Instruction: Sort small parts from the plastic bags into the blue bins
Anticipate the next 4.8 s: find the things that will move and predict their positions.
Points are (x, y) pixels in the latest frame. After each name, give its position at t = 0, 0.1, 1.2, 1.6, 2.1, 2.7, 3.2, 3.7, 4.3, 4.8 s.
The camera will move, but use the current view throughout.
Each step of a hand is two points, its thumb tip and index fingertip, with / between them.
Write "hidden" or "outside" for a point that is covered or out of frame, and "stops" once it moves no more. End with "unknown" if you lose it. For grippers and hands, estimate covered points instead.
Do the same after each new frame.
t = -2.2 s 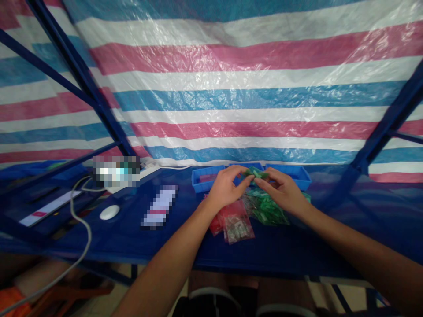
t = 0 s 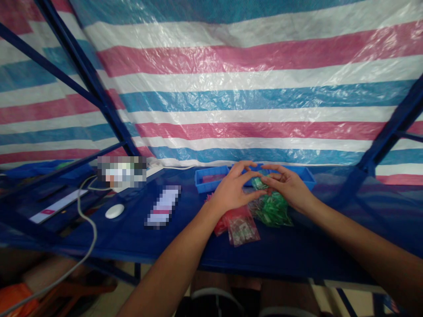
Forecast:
small green plastic bag: (259, 183) (259, 183) (258, 177) (259, 173) (262, 179) (262, 176) (260, 173) (259, 174) (289, 168) hidden
left hand: (264, 191)/(264, 177) (265, 195)/(266, 178) (257, 182)/(261, 176) (259, 180)/(257, 164) (261, 185)/(265, 177) (263, 189)/(266, 172) (261, 183)/(260, 165) (258, 180)/(259, 174) (267, 209)/(268, 193) (263, 206)/(263, 198)
right hand: (264, 180)/(262, 169) (264, 179)/(261, 167) (268, 170)/(269, 183) (263, 179)/(262, 175) (267, 174)/(263, 167) (267, 173)/(269, 170) (266, 175)/(270, 182) (266, 173)/(263, 170) (281, 168)/(281, 166) (271, 175)/(271, 176)

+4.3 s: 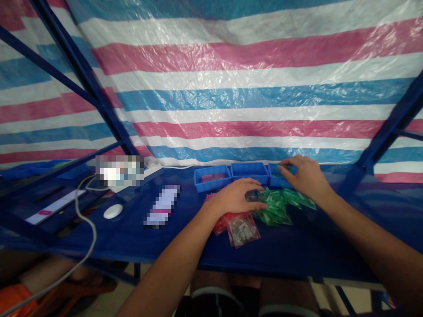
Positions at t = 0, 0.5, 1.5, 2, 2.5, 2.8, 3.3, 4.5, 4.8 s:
small clear plastic bag: hidden hidden (245, 191) (253, 183) (256, 183) stops
left hand: (266, 208)/(268, 192) (262, 205)/(263, 197) (246, 187)/(254, 183) (255, 177)/(252, 162) (258, 182)/(256, 170) (258, 184)/(257, 172) (255, 182)/(259, 172) stops
right hand: (280, 166)/(280, 165) (270, 174)/(270, 175) (265, 179)/(265, 182) (258, 187)/(257, 182) (260, 182)/(261, 180) (261, 181)/(262, 178) (262, 179)/(262, 177) (260, 182)/(259, 177) (260, 183)/(259, 176)

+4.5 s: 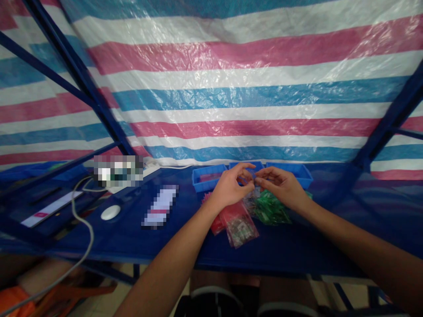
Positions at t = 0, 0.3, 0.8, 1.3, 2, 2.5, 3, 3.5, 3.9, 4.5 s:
small clear plastic bag: (254, 182) (255, 182) (257, 176) (256, 176) (257, 176) (257, 174) (260, 172) (257, 171) (257, 178) (260, 176)
left hand: (252, 184)/(256, 169) (252, 183)/(256, 169) (259, 187)/(265, 171) (257, 181)/(258, 177) (260, 188)/(263, 169) (256, 178)/(258, 173) (259, 184)/(263, 174) (257, 178)/(258, 169) (262, 185)/(263, 174) (255, 178)/(259, 175)
right hand: (257, 181)/(256, 177) (258, 182)/(257, 175) (263, 175)/(262, 169) (261, 174)/(257, 172) (263, 175)/(262, 168) (264, 172)/(259, 174) (265, 170)/(267, 179) (262, 173)/(260, 174) (263, 175)/(261, 168) (267, 167)/(260, 172)

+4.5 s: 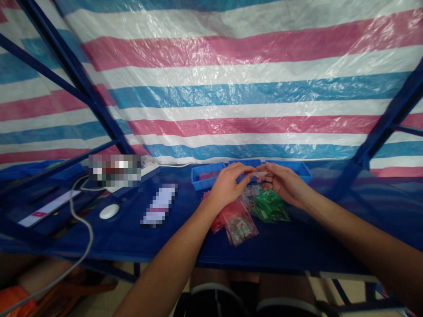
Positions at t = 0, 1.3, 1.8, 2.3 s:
small clear plastic bag: hidden (249, 189) (255, 176) (253, 178)
left hand: (254, 177)/(258, 173) (251, 190)/(255, 186) (254, 178)/(256, 175) (250, 184)/(256, 175)
right hand: (266, 165)/(259, 170) (259, 179)/(255, 166) (258, 179)/(255, 173) (254, 183)/(255, 176)

